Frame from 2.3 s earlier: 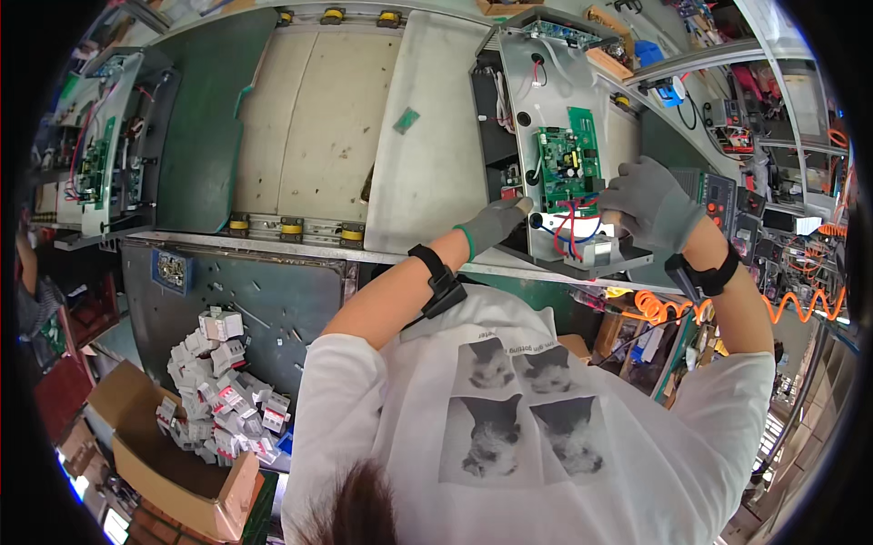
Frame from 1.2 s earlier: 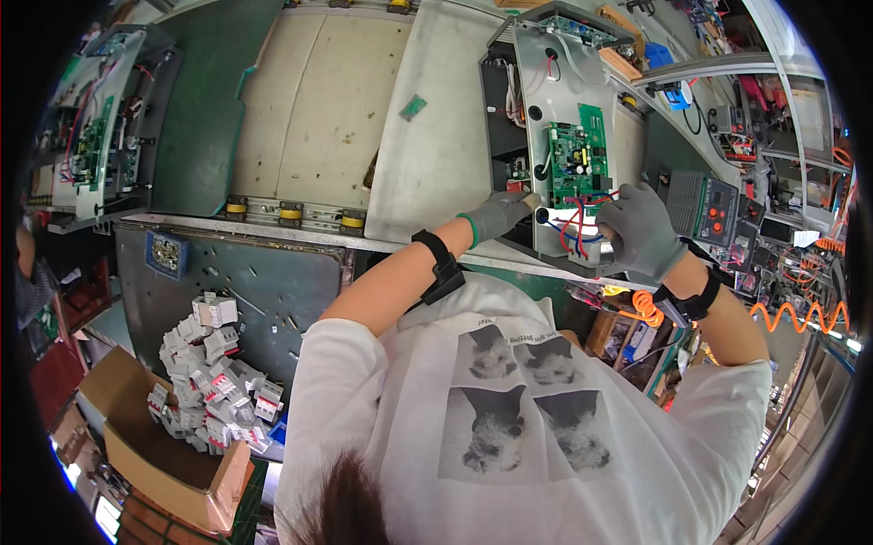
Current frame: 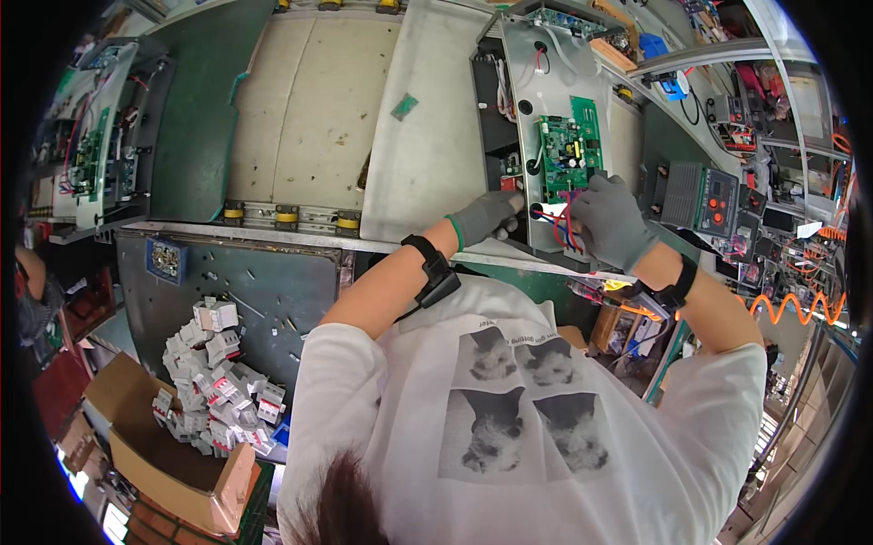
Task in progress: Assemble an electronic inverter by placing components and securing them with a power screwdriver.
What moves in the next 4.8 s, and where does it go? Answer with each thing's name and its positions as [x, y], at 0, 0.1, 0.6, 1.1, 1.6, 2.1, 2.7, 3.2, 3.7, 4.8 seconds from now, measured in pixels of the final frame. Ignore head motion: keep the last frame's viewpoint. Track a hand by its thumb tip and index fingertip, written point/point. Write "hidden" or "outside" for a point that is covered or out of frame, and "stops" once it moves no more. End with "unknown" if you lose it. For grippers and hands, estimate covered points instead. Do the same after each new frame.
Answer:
metal inverter chassis with green circuit board: [559, 134] [555, 133] [556, 128] [555, 122] [555, 122] [549, 121] [556, 119] [554, 122] [542, 129] [553, 127]
twisted black wire with white connector: hidden hidden hidden hidden hidden hidden [469, 157] [473, 184] [506, 188] [506, 189]
left hand: [522, 196]/[519, 216] [522, 207]/[522, 217] [484, 211]/[489, 212] [504, 185]/[501, 182] [514, 202]/[502, 199] [514, 221]/[509, 220] [448, 140]/[438, 156] [474, 145]/[470, 158] [512, 193]/[509, 184] [511, 183]/[511, 178]
right hand: [583, 226]/[582, 221] [596, 229]/[590, 219] [594, 222]/[583, 205] [589, 243]/[583, 219] [596, 241]/[592, 233] [595, 244]/[590, 233] [591, 240]/[589, 232] [598, 220]/[596, 205] [530, 118]/[536, 105] [569, 117]/[571, 112]

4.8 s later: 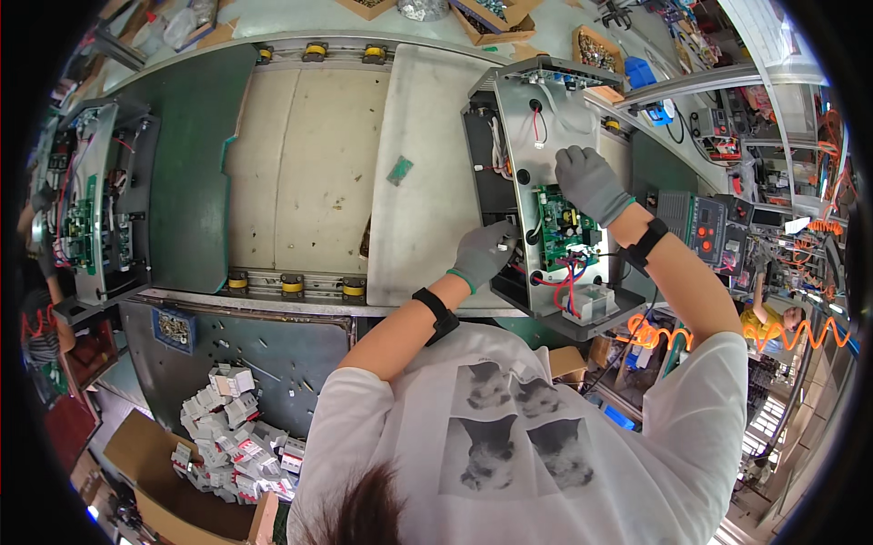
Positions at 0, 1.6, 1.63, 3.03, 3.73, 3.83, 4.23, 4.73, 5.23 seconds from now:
twisted black wire with white connector: [505, 247] [495, 249] [495, 249] [491, 250] [489, 248] stops
left hand: [510, 240]/[509, 235] [503, 245]/[505, 238] [503, 245]/[505, 239] [499, 247]/[500, 240] [498, 244]/[498, 238] [498, 244]/[499, 238] [494, 243]/[494, 236] stops
right hand: [565, 174]/[567, 169] [572, 178]/[568, 173] [572, 178]/[568, 173] [578, 185]/[586, 189] [572, 188]/[567, 176] stops

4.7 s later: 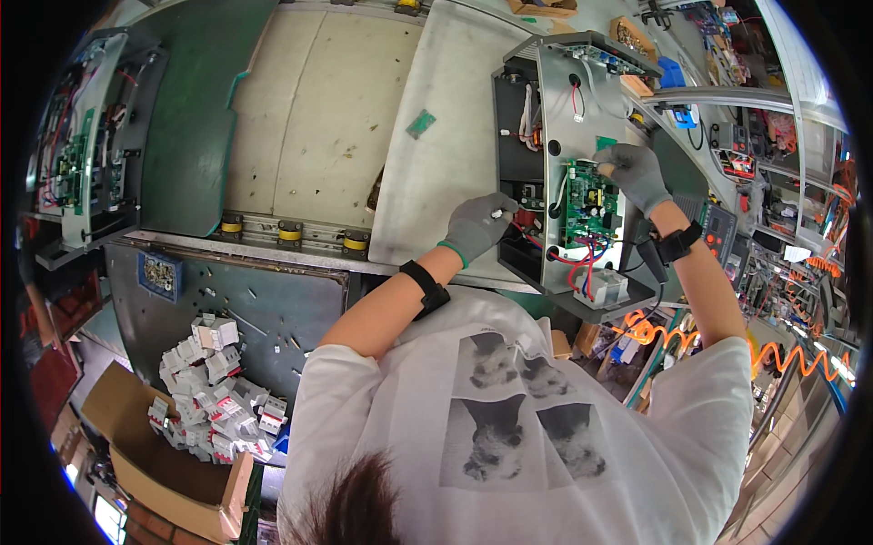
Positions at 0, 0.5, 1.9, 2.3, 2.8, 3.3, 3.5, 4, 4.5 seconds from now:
twisted black wire with white connector: [501, 215] [499, 216] [497, 212] [521, 204] [533, 207] stops
left hand: [510, 215]/[510, 209] [507, 217]/[507, 210] [506, 213]/[504, 206] [512, 213]/[520, 200] [536, 207]/[536, 206] [534, 204]/[541, 200] [538, 206]/[547, 203] [540, 210]/[541, 193] [525, 214]/[523, 201]
right hand: [604, 169]/[599, 160] [607, 162]/[595, 157] [603, 164]/[600, 156] [597, 182]/[593, 159] [581, 210]/[589, 174] [582, 211]/[588, 177] [584, 214]/[591, 178] [560, 217]/[555, 192] [565, 223]/[571, 201]

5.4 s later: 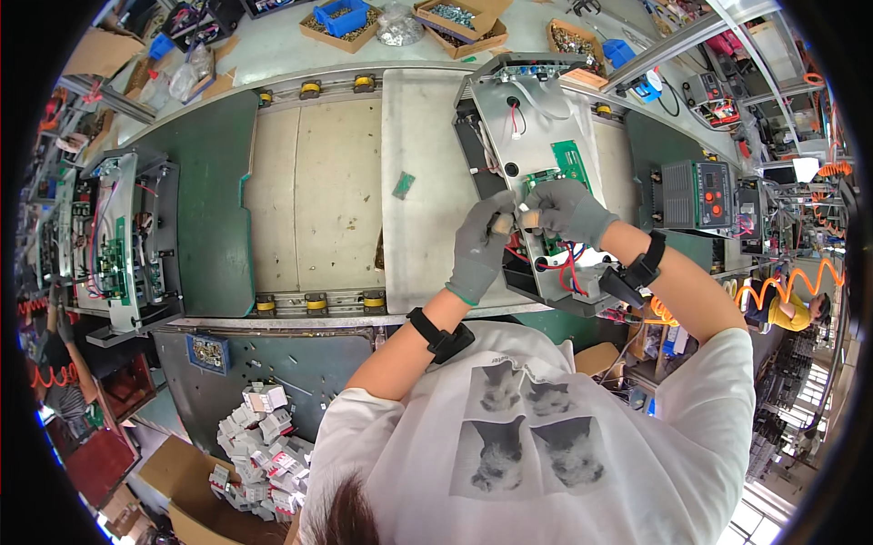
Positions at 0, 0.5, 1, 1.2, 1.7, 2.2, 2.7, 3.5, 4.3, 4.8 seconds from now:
twisted black wire with white connector: [520, 214] [522, 205] [524, 193] [539, 182] [540, 188] [538, 191] [540, 197] [540, 200] [550, 194] hidden
thin red and black wire with white connector: [484, 168] [484, 168] [484, 168] [484, 168] [484, 168] [484, 168] [473, 155] [503, 180] [522, 176] [530, 170]
left hand: [508, 219]/[511, 201] [511, 206]/[514, 196] [511, 206]/[512, 199] [504, 213]/[504, 208] [495, 214]/[495, 207] [484, 189]/[475, 176] [462, 151]/[461, 147] [504, 186]/[507, 180] [527, 180]/[530, 174] [522, 189]/[527, 178]
right hand: [532, 220]/[530, 217] [535, 213]/[537, 206] [533, 195]/[540, 195] [550, 181]/[561, 181] [548, 185]/[561, 186] [546, 185]/[556, 186] [552, 199]/[555, 193] [552, 200]/[557, 191] [561, 196]/[565, 185] [540, 170]/[534, 161]

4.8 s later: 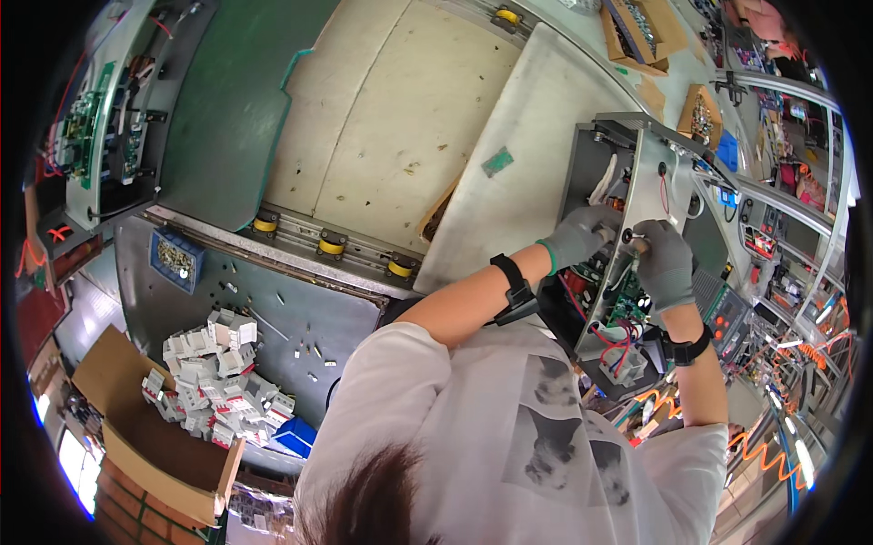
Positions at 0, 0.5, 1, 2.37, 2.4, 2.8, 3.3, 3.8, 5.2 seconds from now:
thin red and black wire with white connector: [632, 236] [637, 243] [635, 255] [626, 249] [627, 248] [627, 243] hidden hidden hidden
gray ribbon cable: [692, 204] [692, 204] [692, 204] [692, 204] [692, 204] [692, 204] [690, 180] [711, 223] [719, 252]
left hand: [607, 238]/[617, 231] [617, 266]/[626, 255] [628, 271]/[622, 252] [615, 257]/[619, 244] [616, 257]/[620, 244] [612, 278]/[623, 249] [634, 217]/[647, 191] [645, 215]/[648, 198] [634, 266]/[640, 246]
right hand: [640, 243]/[641, 231] [654, 258]/[657, 258] [638, 262]/[639, 258] [635, 259]/[643, 238] [635, 259]/[643, 237] [648, 231]/[645, 228] [651, 176]/[661, 160] [651, 229]/[649, 212] [644, 268]/[646, 252]

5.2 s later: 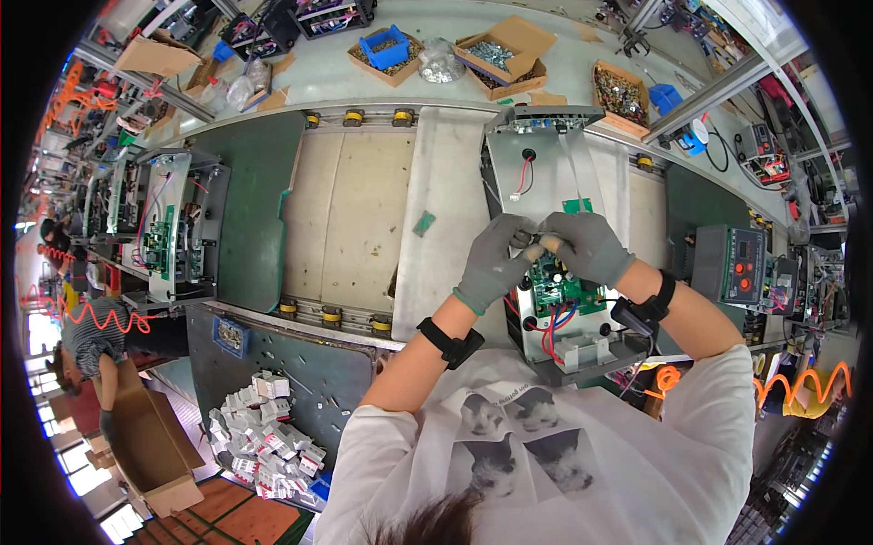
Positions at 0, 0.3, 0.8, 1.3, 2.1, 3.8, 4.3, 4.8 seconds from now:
left hand: [539, 249]/[532, 228] [533, 247]/[531, 228] [517, 248]/[528, 238] [502, 250]/[511, 238] [499, 246]/[504, 238] [526, 216]/[502, 186] [522, 229]/[506, 207] [522, 228]/[506, 207]
right hand: [548, 245]/[545, 231] [548, 248]/[545, 235] [555, 245]/[536, 239] [566, 233]/[555, 226] [569, 215]/[568, 197] [533, 164]/[535, 167] [517, 146]/[520, 161] [518, 142]/[519, 155]

